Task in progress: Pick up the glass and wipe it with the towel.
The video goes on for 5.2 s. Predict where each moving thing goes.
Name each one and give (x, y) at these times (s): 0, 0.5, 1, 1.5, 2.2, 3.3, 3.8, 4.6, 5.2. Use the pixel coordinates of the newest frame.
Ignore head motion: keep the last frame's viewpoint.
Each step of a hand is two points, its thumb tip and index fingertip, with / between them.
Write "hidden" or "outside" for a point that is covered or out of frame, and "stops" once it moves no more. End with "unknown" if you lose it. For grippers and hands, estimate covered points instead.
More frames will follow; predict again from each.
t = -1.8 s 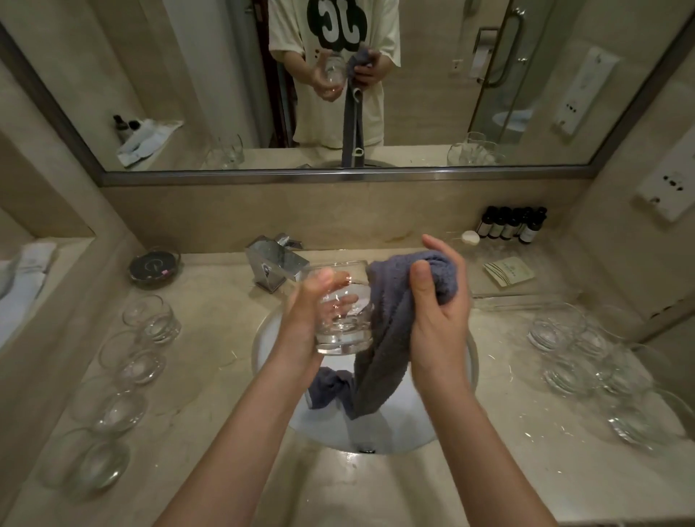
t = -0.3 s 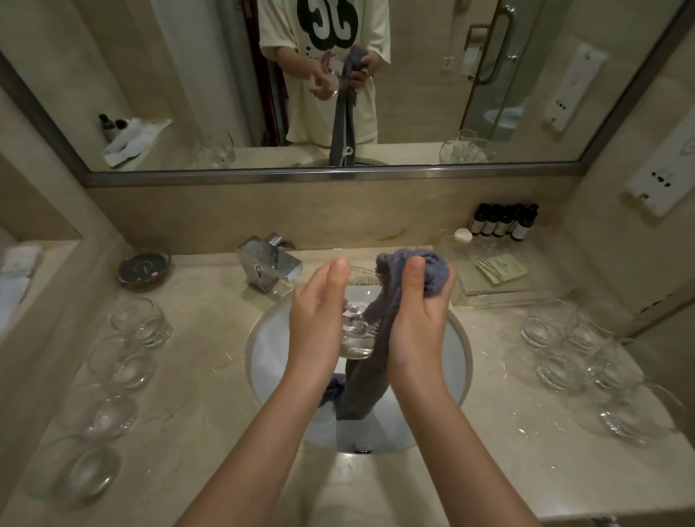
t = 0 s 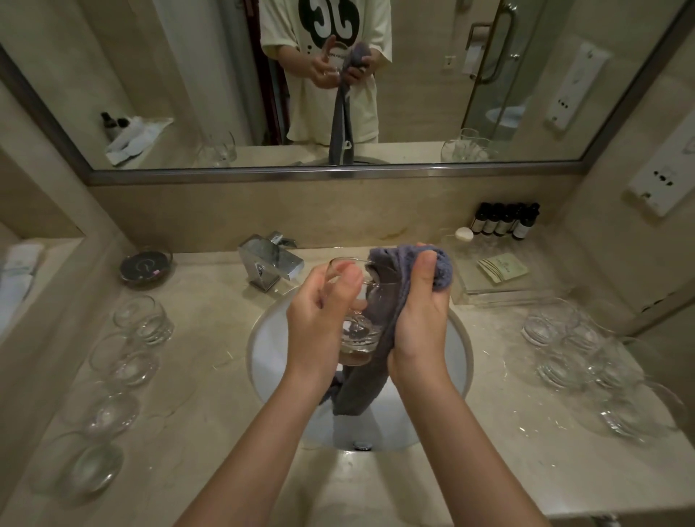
blue-gray towel: (380, 331) (381, 339) (386, 340) (377, 344) (382, 345) (358, 377) (361, 380) (378, 380) (375, 393)
clear drinking glass: (358, 312) (359, 307) (364, 305) (359, 300) (342, 298) (332, 302) (350, 296) (359, 303) (356, 304)
left hand: (361, 272)/(361, 264) (393, 306)/(359, 255) (395, 303)/(368, 252) (399, 315)/(358, 248) (328, 273)/(331, 271) (320, 259)/(328, 277) (322, 243)/(338, 263) (329, 250)/(337, 261) (344, 259)/(346, 273)
right hand: (421, 245)/(403, 244) (429, 247)/(414, 247) (445, 253)/(426, 251) (434, 256)/(421, 254) (383, 261)/(419, 258) (344, 321)/(323, 297) (322, 328)/(324, 317) (334, 341)/(327, 311) (334, 337)/(320, 323)

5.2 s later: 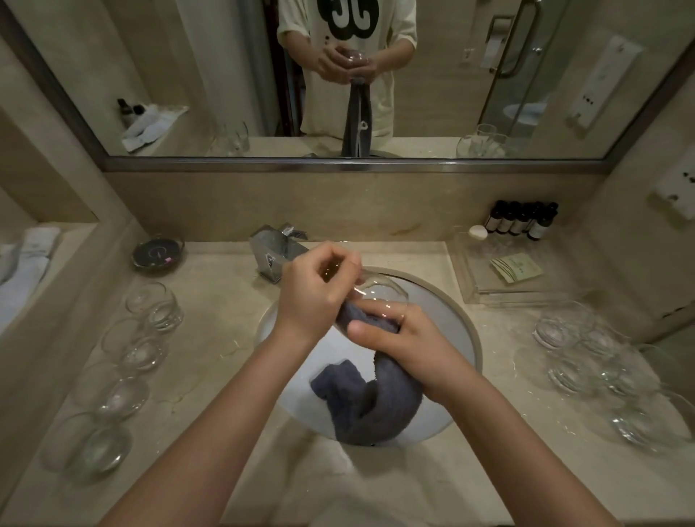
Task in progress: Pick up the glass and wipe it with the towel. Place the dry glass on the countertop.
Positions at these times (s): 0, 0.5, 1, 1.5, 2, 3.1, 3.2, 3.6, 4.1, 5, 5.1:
blue-gray towel: (386, 389) (380, 393) (369, 402) (376, 409) (365, 411) (248, 393) (246, 392) (248, 386) (261, 383) (309, 378) (342, 392)
clear drinking glass: (369, 299) (364, 295) (356, 303) (347, 306) (331, 314) (207, 360) (207, 358) (200, 320) (207, 308) (198, 307) (198, 307)
left hand: (358, 252)/(359, 266) (347, 240)/(352, 282) (340, 234)/(348, 271) (327, 261)/(335, 275) (315, 292)/(318, 286) (191, 393)/(208, 320) (188, 368)/(201, 314) (199, 340)/(202, 291) (211, 322)/(206, 278) (267, 308)/(261, 284) (305, 319)/(301, 294)
right hand: (345, 331)/(332, 316) (339, 331)/(331, 293) (332, 344)/(322, 306) (331, 350)/(312, 318) (316, 367)/(301, 333) (202, 347)/(226, 305) (209, 338)/(230, 309) (228, 325)/(232, 322) (257, 321)/(245, 322) (322, 317)/(315, 318) (373, 322)/(364, 323)

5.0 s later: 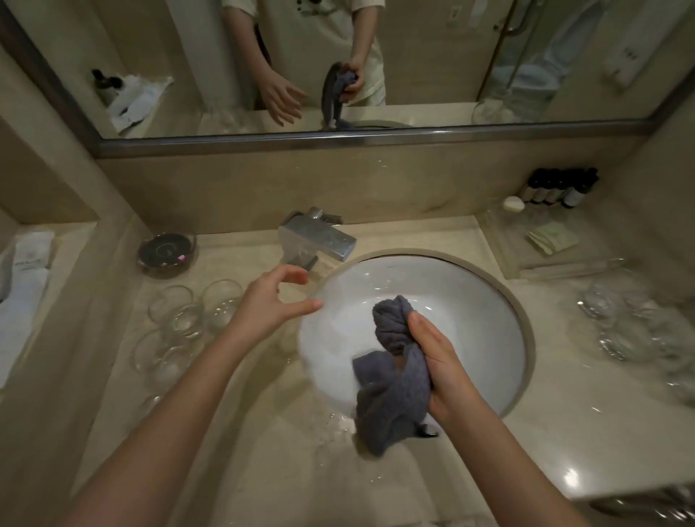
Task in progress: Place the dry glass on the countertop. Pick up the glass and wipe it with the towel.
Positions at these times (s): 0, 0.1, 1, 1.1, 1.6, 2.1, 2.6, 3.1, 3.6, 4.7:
blue-gray towel: (397, 382) (437, 395) (589, 427) (603, 428) (611, 430) (607, 408) (543, 398) (511, 369) (504, 358) (504, 340)
clear drinking glass: (627, 340) (627, 340) (613, 336) (610, 337) (596, 336) (534, 308) (457, 320) (446, 315) (464, 304) (466, 288)
left hand: (321, 306)/(308, 278) (367, 315)/(357, 287) (679, 361)/(637, 307) (681, 361)/(639, 307) (664, 357)/(623, 307) (613, 319)/(574, 276) (527, 297)/(489, 284) (505, 273)/(473, 277) (548, 278)/(516, 276) (534, 256)/(505, 255)
right hand: (408, 315)/(385, 314) (465, 316)/(444, 315) (681, 392)/(643, 377) (687, 391)/(647, 380) (684, 390)/(646, 380) (682, 342)/(664, 325) (562, 302)/(543, 264) (549, 275)/(526, 256) (565, 263)/(512, 246) (560, 236)/(498, 236)

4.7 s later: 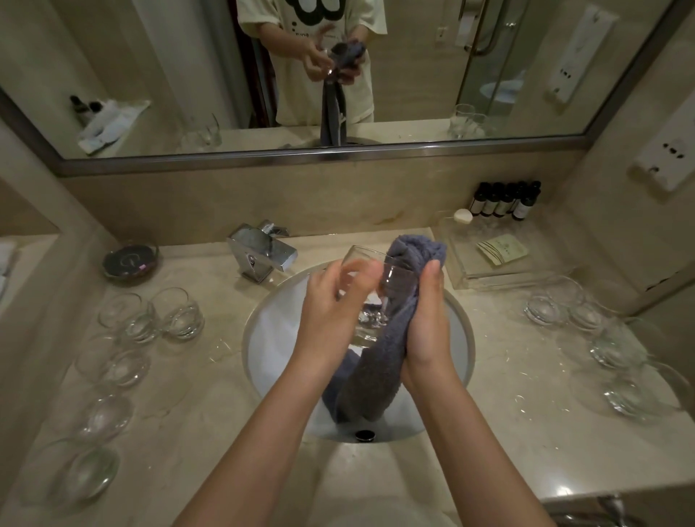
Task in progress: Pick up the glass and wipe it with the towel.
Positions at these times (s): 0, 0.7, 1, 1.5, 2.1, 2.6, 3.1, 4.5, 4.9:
blue-gray towel: (386, 342) (375, 342) (381, 340) (380, 358) (366, 380) (362, 390) (362, 385) (372, 378) (367, 381)
clear drinking glass: (371, 296) (356, 295) (366, 292) (348, 289) (347, 299) (345, 303) (340, 303) (358, 300) (354, 308)
left hand: (379, 264)/(379, 263) (371, 263)/(340, 259) (379, 281)/(371, 263) (340, 254)/(349, 271) (324, 240)/(339, 268) (336, 259)/(339, 272) (329, 265)/(337, 275) (332, 248)/(347, 278) (341, 244)/(351, 281)
right hand: (418, 246)/(395, 246) (402, 251)/(398, 244) (413, 241)/(396, 244) (387, 266)/(388, 254) (328, 324)/(336, 319) (325, 365)/(319, 309) (337, 352)/(336, 329) (340, 336)/(335, 302) (341, 337)/(341, 320)

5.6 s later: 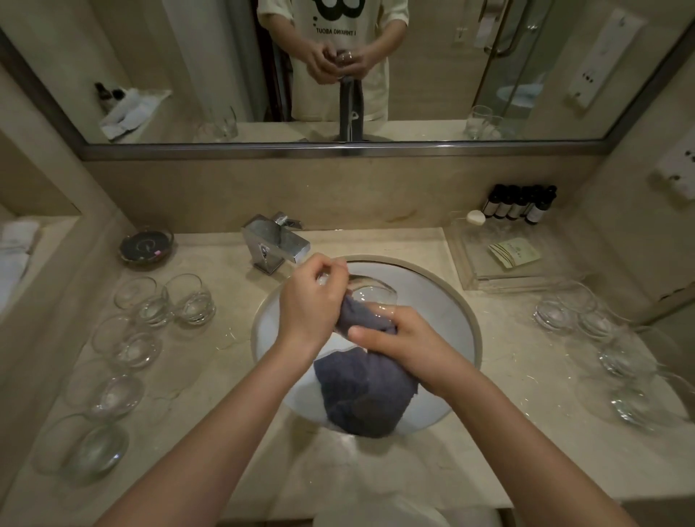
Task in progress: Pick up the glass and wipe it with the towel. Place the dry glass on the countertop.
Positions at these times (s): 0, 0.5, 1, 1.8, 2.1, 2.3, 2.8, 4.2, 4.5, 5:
blue-gray towel: (371, 378) (367, 381) (369, 393) (322, 395) (291, 373) (275, 373) (259, 373) (345, 386) (416, 414) (483, 413)
clear drinking glass: (364, 302) (364, 303) (352, 328) (265, 377) (223, 376) (191, 351) (189, 338) (180, 337) stops
left hand: (342, 257)/(346, 277) (342, 250)/(348, 276) (357, 279)/(351, 311) (285, 358)/(296, 349) (231, 365)/(231, 327) (216, 354)/(185, 321) (209, 351)/(179, 314) (308, 310)/(301, 288) (429, 312)/(422, 291) (569, 314)/(549, 275)
right hand: (346, 333)/(334, 318) (346, 340)/(335, 320) (343, 358)/(345, 356) (278, 362)/(268, 340) (269, 319)/(263, 312) (258, 321)/(248, 318) (241, 325)/(240, 321) (366, 329)/(355, 327) (489, 356)/(473, 349) (552, 367)/(532, 365)

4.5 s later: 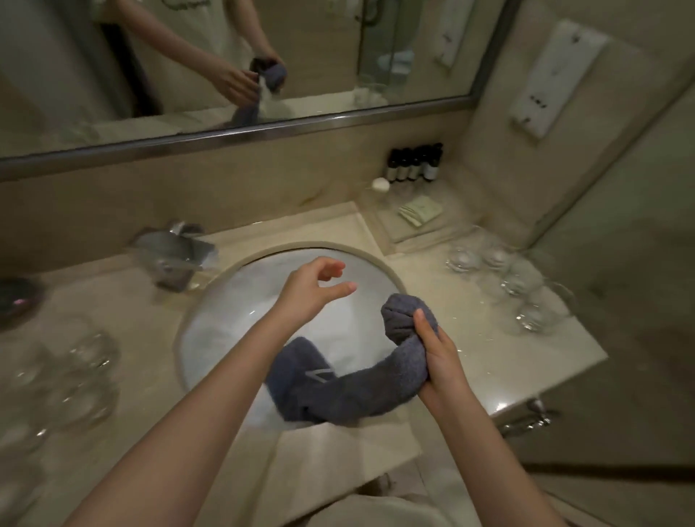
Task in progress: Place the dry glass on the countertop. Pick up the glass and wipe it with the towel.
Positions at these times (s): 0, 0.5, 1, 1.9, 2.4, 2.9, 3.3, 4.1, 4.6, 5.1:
blue-gray towel: (364, 386) (423, 363) (448, 347) (371, 302) (323, 313) (298, 326) (284, 331) (290, 321) (277, 322) (269, 329)
clear drinking glass: (466, 252) (466, 252) (461, 250) (322, 263) (294, 267) (270, 283) (263, 275) (264, 269) (246, 262) (237, 262)
left hand: (355, 286)/(344, 267) (473, 255)/(452, 225) (484, 260)/(465, 226) (341, 221)/(314, 223) (280, 214)/(296, 232) (270, 237)/(272, 251) (261, 235)/(246, 248) (256, 268)/(255, 228) (282, 273)/(229, 242) (274, 283)/(206, 236)
right hand: (416, 312)/(401, 309) (469, 305)/(454, 308) (472, 299)/(463, 304) (360, 238)/(359, 197) (336, 239)/(335, 217) (303, 238)/(303, 208) (303, 238)/(306, 199) (307, 214)/(283, 208) (301, 208)/(288, 186) (295, 217)/(281, 193)

